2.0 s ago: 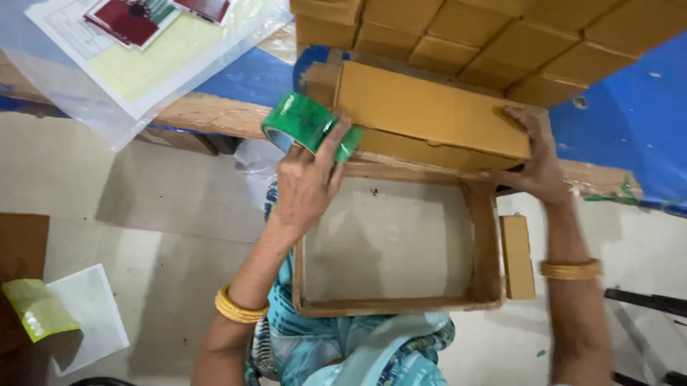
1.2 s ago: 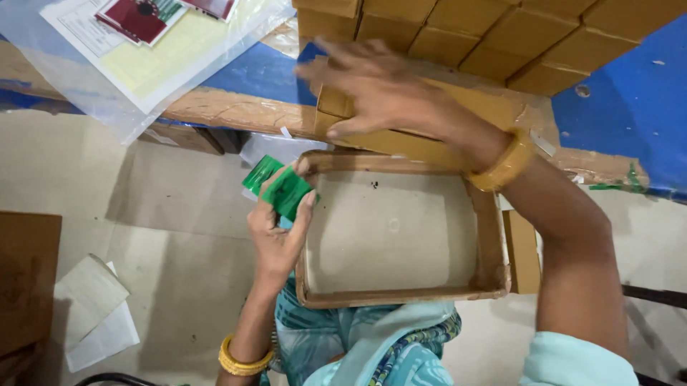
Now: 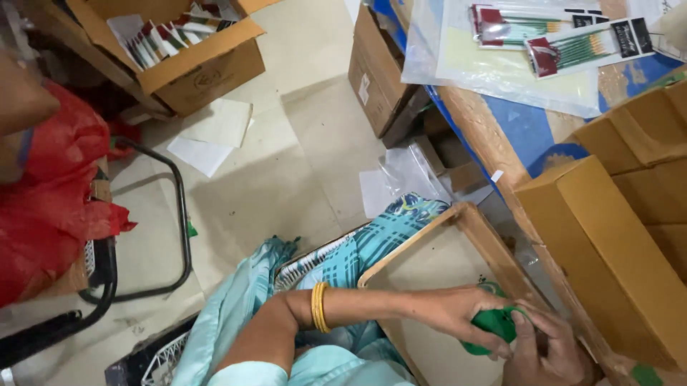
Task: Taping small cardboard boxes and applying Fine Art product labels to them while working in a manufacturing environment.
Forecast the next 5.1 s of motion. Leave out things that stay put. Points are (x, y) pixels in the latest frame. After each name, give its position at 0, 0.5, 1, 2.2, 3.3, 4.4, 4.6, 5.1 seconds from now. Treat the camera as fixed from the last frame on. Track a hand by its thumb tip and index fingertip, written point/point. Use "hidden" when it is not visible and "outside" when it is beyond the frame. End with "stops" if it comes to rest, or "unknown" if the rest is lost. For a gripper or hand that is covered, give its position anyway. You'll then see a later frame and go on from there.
long brown cardboard box: (606, 257) (606, 257) (606, 257) (628, 281) (614, 269) (606, 265) stops
green tape roll: (488, 322) (489, 345) (496, 348) (487, 320) (484, 313) stops
left hand: (500, 352)/(503, 341) (501, 365)/(512, 359) (508, 361)/(516, 365) (510, 324)/(511, 327) (507, 315)/(509, 317) stops
right hand: (517, 320)/(512, 320) outside (672, 290)/(674, 291) (616, 327)/(650, 261) (593, 325)/(670, 256) (588, 320)/(663, 251) (584, 320)/(657, 252) (582, 319)/(659, 254)

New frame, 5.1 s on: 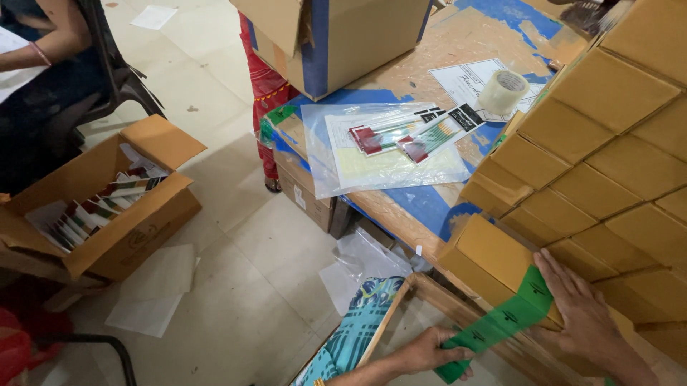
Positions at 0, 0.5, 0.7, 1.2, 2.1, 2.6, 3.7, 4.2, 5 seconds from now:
long brown cardboard box: (515, 279) (518, 281) (520, 281) (521, 283) (517, 279) (520, 281) (532, 304) (502, 293) (515, 302)
green tape roll: (453, 361) (455, 362) (456, 362) (456, 365) (453, 362) (455, 363) (456, 364) (456, 361) outside
left hand: (467, 354)/(472, 356) (469, 355)/(474, 358) (470, 357)/(475, 359) (471, 358)/(475, 360) (469, 356)/(473, 359) (470, 356)/(474, 359) (464, 363)/(467, 359) (467, 361)/(474, 361) (525, 382)/(538, 378)

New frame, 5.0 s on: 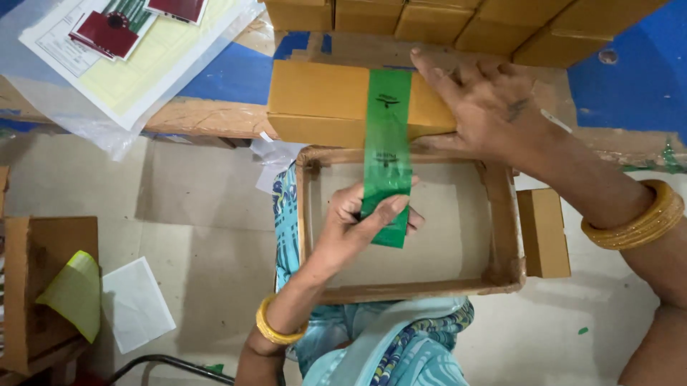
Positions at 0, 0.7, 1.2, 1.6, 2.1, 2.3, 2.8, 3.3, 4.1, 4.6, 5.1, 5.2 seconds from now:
long brown cardboard box: (381, 105) (374, 121) (384, 118) (385, 111) (390, 126) (393, 128) (384, 99) (384, 99) (384, 99) (388, 77) (424, 145) (446, 149)
green tape roll: (386, 218) (376, 216) (373, 189) (381, 201) (385, 217) (386, 221) (388, 196) (384, 212) (366, 217) (315, 215) (375, 192) (388, 201)
small metal cutting blade: (556, 120) (556, 120) (556, 120) (556, 120) (559, 130) (560, 132) (561, 137) hidden hidden (556, 118) stops
left hand: (400, 200)/(414, 184) (385, 206)/(397, 193) (384, 170)/(392, 171) (395, 182)/(403, 164) (395, 180)/(408, 167) (395, 178)/(404, 172) (395, 167)/(406, 151) (396, 182)/(412, 165) (377, 198)/(392, 177) (310, 199)/(324, 186) (386, 209)/(387, 179) (407, 227)/(406, 181)
right hand: (423, 150)/(419, 55) (417, 171)/(409, 72) (398, 177)/(397, 86) (385, 128)/(397, 65) (375, 160)/(412, 95) (391, 158)/(413, 94) (563, 152)/(577, 142) (462, 158)/(453, 144) (530, 133)/(536, 103) (339, 130)/(302, 52) (457, 236)/(449, 214) (477, 251)/(467, 241)

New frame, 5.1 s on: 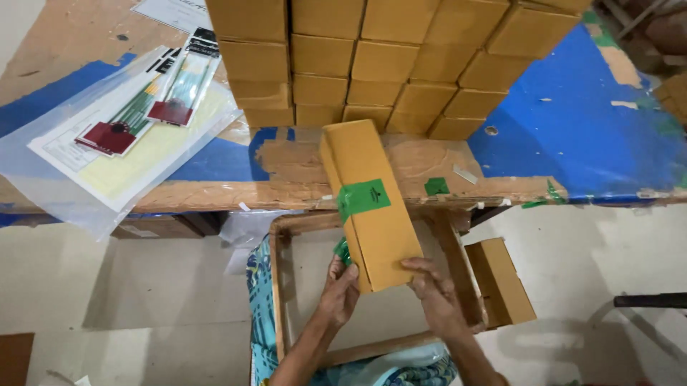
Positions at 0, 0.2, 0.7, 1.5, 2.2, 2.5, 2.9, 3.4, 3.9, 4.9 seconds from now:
long brown cardboard box: (371, 206) (388, 207) hidden hidden hidden hidden hidden hidden hidden hidden
green tape roll: (343, 252) (352, 257) (371, 251) (329, 261) (400, 208) (500, 156) (527, 160) stops
small metal cutting blade: (465, 174) (465, 174) (465, 174) (465, 174) (459, 176) (548, 160) (529, 164) hidden hidden hidden
shallow brown-rimmed tray: (376, 289) (376, 289) (376, 289) (376, 289) (376, 289) (376, 289) (376, 289) (358, 265) (513, 249) (505, 277)
left hand: (354, 266)/(353, 240) (371, 278)/(366, 238) (389, 263)/(388, 232) (355, 289)/(354, 263) (408, 246)/(426, 199) (480, 193)/(543, 174) (464, 242)/(508, 223) (276, 296)/(260, 261) (406, 269)/(408, 245) (336, 271)/(335, 254)
right hand: (420, 281)/(408, 263) (442, 294)/(432, 286) unknown

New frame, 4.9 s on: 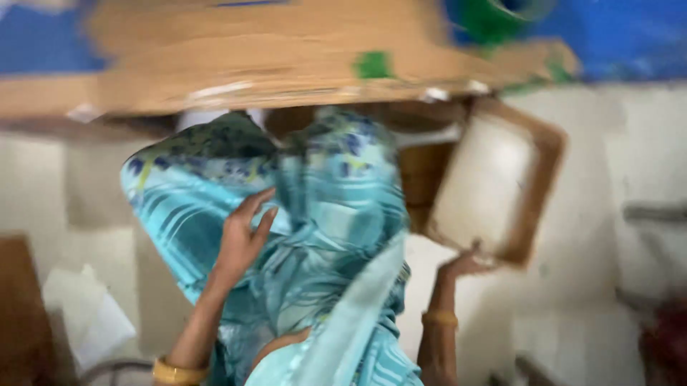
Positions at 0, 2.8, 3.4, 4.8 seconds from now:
shallow brown-rimmed tray: (496, 182) (165, 193) hidden hidden
left hand: (274, 210)/(272, 189) outside outside outside
right hand: (476, 246)/(492, 251) (111, 162)/(126, 112) outside outside

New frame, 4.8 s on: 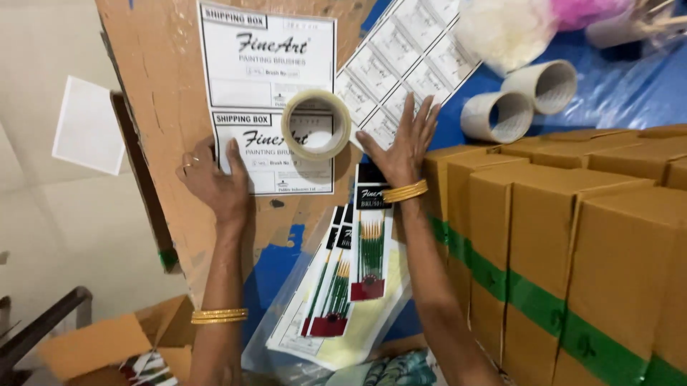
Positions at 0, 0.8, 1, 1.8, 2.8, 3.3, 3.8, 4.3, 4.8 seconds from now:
FineArt shipping box label sheet: (273, 100) (260, 120) (259, 123) (260, 121) (301, 134) stops
yellow-backed label strips: hidden hidden hidden (417, 98) (409, 124) (410, 127) (379, 132) (359, 145) (341, 156)
left hand: (234, 143)/(221, 142) (222, 143)/(215, 140) stops
right hand: (357, 138)/(413, 95) (372, 153)/(406, 88) (379, 143)/(407, 82) (435, 94)/(441, 107) (415, 154)/(435, 160) (420, 142)/(434, 158) (390, 118)/(403, 116) (347, 211)/(395, 176) (348, 168)/(361, 128)

